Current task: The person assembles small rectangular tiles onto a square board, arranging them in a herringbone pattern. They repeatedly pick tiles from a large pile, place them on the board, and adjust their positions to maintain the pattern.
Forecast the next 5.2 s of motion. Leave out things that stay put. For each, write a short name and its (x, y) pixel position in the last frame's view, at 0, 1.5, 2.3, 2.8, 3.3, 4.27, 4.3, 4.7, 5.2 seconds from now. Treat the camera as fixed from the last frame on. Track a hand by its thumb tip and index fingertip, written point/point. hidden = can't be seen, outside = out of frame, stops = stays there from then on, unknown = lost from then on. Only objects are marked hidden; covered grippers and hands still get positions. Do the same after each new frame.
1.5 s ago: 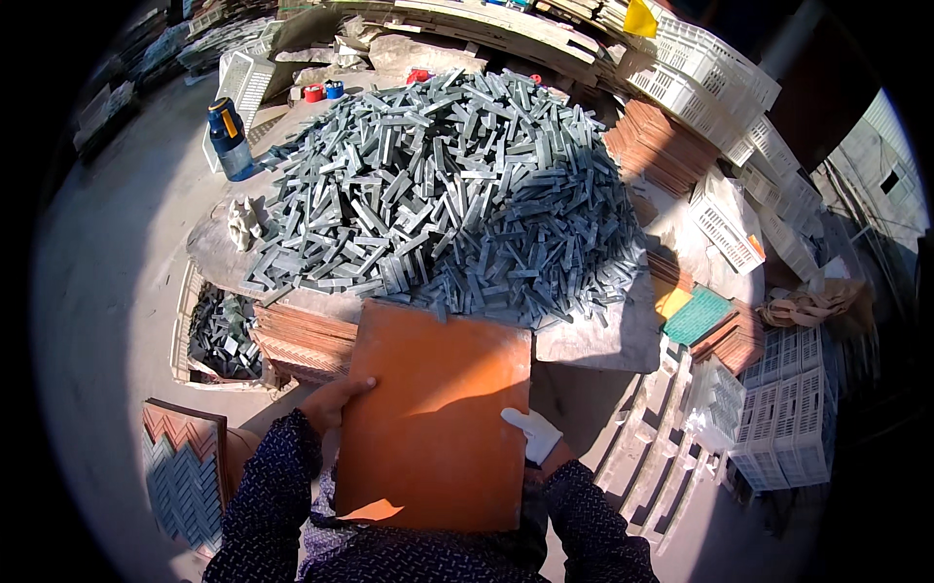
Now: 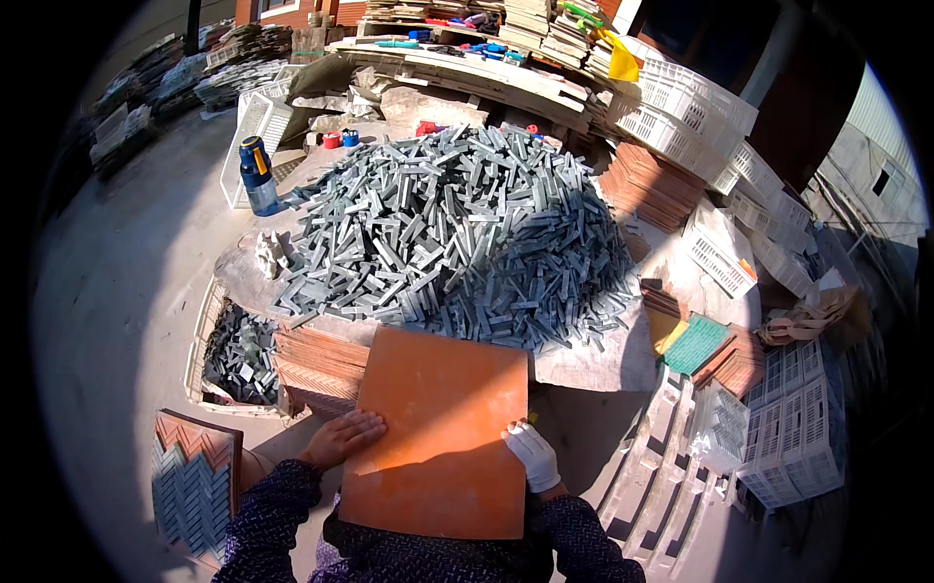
empty orange herringbone mould board: (436, 433) (460, 350) (477, 244) (501, 251) (617, 321) (610, 333) stops
left hand: (364, 440)/(383, 426) (282, 339)/(320, 255) (401, 293)/(398, 293) (428, 291)/(427, 290) (503, 309)/(513, 303) (380, 502)/(375, 458) (384, 505)/(377, 458) (389, 510)/(385, 460) (400, 519)/(395, 470)
right hand: (509, 447)/(506, 433) (635, 426)/(632, 331) (526, 324)/(542, 328) (570, 316)/(565, 320) (619, 399)/(608, 396) (546, 468)/(568, 440) (518, 481)/(543, 445) (450, 518)/(458, 466) unknown

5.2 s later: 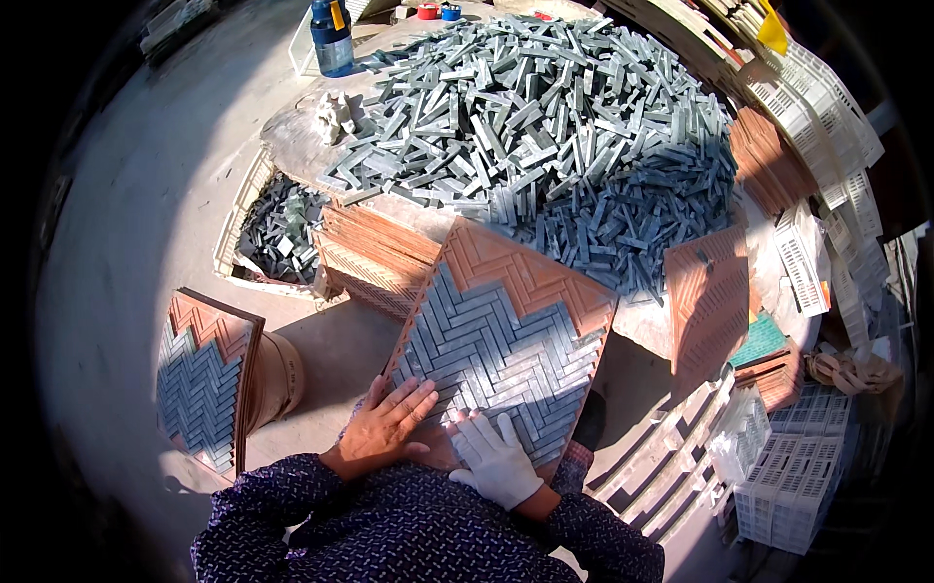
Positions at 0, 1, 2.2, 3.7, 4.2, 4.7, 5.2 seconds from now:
left hand: (423, 451)/(433, 395) (443, 417)/(432, 355) (502, 369)/(506, 306) (590, 411)/(603, 406) (314, 341)/(310, 339) (306, 404)/(296, 381) (323, 413)/(317, 395)

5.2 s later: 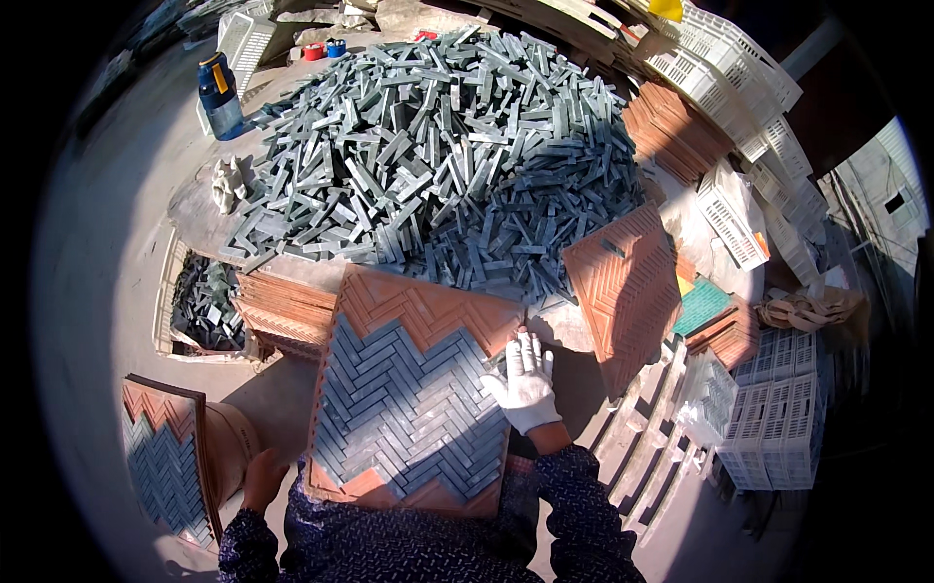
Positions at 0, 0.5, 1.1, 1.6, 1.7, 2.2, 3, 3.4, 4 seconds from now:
left hand: (284, 470)/(274, 454) (295, 464)/(287, 451) (302, 469)/(291, 452) (301, 466)/(292, 452) (302, 467)/(292, 452) (301, 469)/(292, 453) (287, 456)/(284, 447) (276, 408)/(275, 384) (483, 463)/(491, 414)
right hand: (480, 379)/(513, 333) (523, 344)/(533, 328) (528, 356)/(531, 351) (541, 364)/(543, 350) (542, 358)/(544, 346) (521, 343)/(524, 343) (492, 365)/(517, 334) (471, 394)/(511, 351) (517, 376)/(525, 356)

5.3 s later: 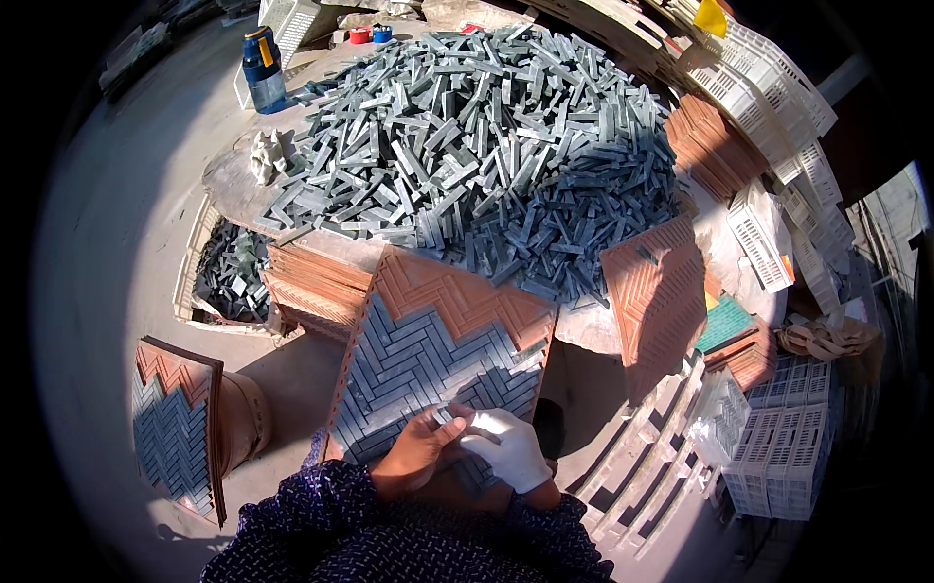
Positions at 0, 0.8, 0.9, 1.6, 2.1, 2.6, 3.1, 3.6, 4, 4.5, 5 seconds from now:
small gray rectangular tile: hidden hidden hidden (415, 450) (417, 478) (433, 491) hidden hidden hidden hidden hidden
small gray rectangular tile: (442, 417) (407, 430) (404, 434) (395, 445) (392, 450) (389, 455) (363, 438) (377, 439) (390, 464) (385, 467) hidden
left hand: (460, 419)/(468, 413) (423, 447)/(427, 436) (420, 456)/(419, 445) (415, 464)/(413, 447) (412, 493)/(414, 486) (388, 466)/(398, 462) (365, 447)/(376, 447) (373, 453)/(390, 440) (383, 477)/(397, 453) (329, 446)/(331, 426) (352, 479)/(357, 467)
right hand: (467, 439)/(469, 418) (520, 494)/(519, 481) (513, 495)/(514, 483) (495, 489)/(505, 480) (446, 490)/(435, 475) (451, 487)/(455, 476) (450, 478)/(463, 463) (440, 477)/(446, 464) (403, 464)/(409, 450) (406, 464)/(404, 454) (396, 462)/(398, 451)

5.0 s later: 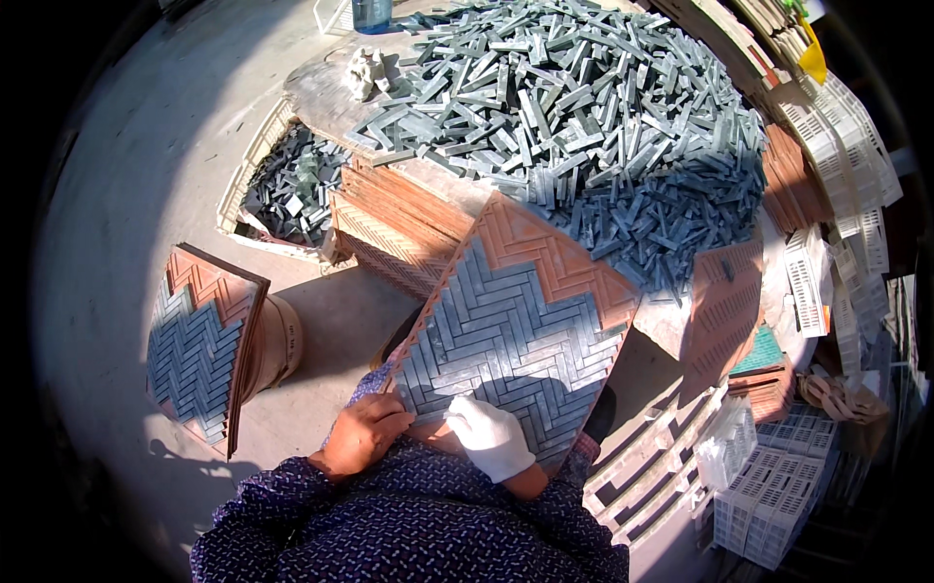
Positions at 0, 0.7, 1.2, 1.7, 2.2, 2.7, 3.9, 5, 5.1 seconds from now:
small gray rectangular tile: hidden hidden hidden hidden hidden hidden (553, 278) (560, 268) (566, 261)
left hand: (399, 430)/(408, 418) (429, 445)/(447, 402) (464, 370)/(458, 300) (477, 328)/(486, 262) (485, 341)/(492, 279) (494, 342)/(502, 281) unknown
right hand: (451, 419)/(455, 408) (539, 402)/(545, 389) (561, 401)/(567, 389) (574, 401)/(582, 389) (607, 328)/(608, 319) (609, 271)/(612, 265) (559, 284)/(549, 284) (553, 271)/(561, 266) (561, 261)/(569, 258)

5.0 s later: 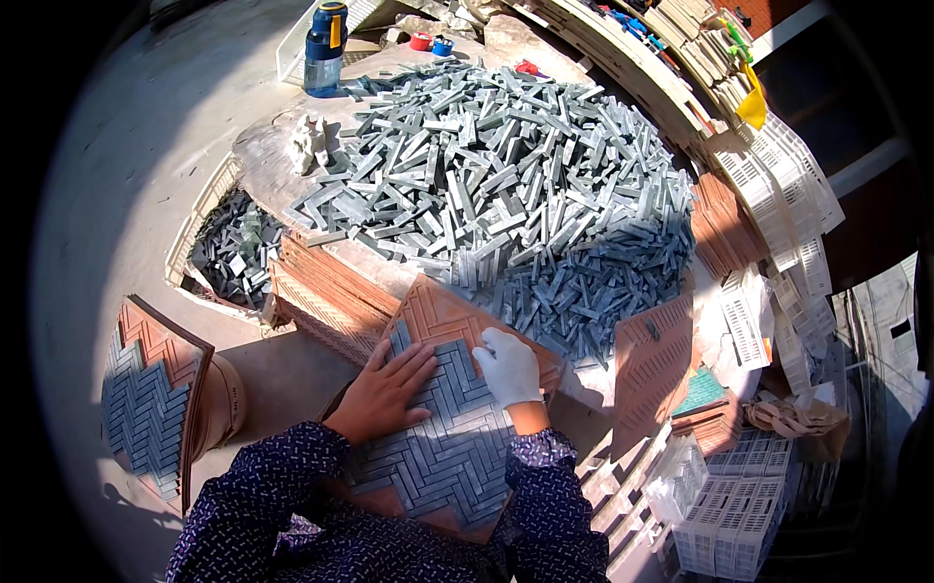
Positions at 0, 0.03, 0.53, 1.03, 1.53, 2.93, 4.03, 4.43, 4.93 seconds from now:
small gray rectangular tile: (487, 343) (492, 336) (509, 310) (461, 328) (421, 325) hidden hidden hidden hidden
left hand: (429, 414)/(433, 359) (429, 413)/(433, 359) (431, 413)/(435, 359) (433, 414)/(437, 360) (420, 399)/(428, 374) (396, 341)/(403, 305) (464, 418)/(477, 363) (480, 434)/(507, 380) (486, 449)/(505, 399)
right hand: (480, 345)/(488, 340) (488, 336)/(496, 332) (507, 323)/(506, 317) (467, 338)/(465, 330) (424, 340)/(431, 329) (520, 471)/(522, 464) (545, 465)/(558, 454) (550, 468)/(561, 459) (537, 447)/(546, 437)

